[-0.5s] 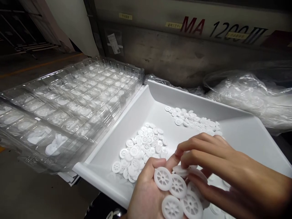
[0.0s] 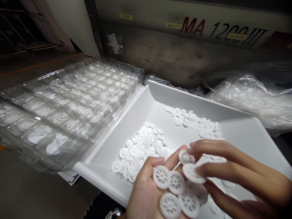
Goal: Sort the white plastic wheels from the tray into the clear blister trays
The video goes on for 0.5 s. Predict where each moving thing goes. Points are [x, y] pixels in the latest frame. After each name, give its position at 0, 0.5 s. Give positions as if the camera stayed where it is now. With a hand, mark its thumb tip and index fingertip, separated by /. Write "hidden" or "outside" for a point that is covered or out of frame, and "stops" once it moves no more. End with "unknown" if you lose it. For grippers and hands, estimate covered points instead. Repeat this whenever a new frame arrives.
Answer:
left hand: [166, 154]/[189, 142] [163, 158]/[185, 148]
right hand: [210, 181]/[198, 176] [223, 178]/[211, 175]

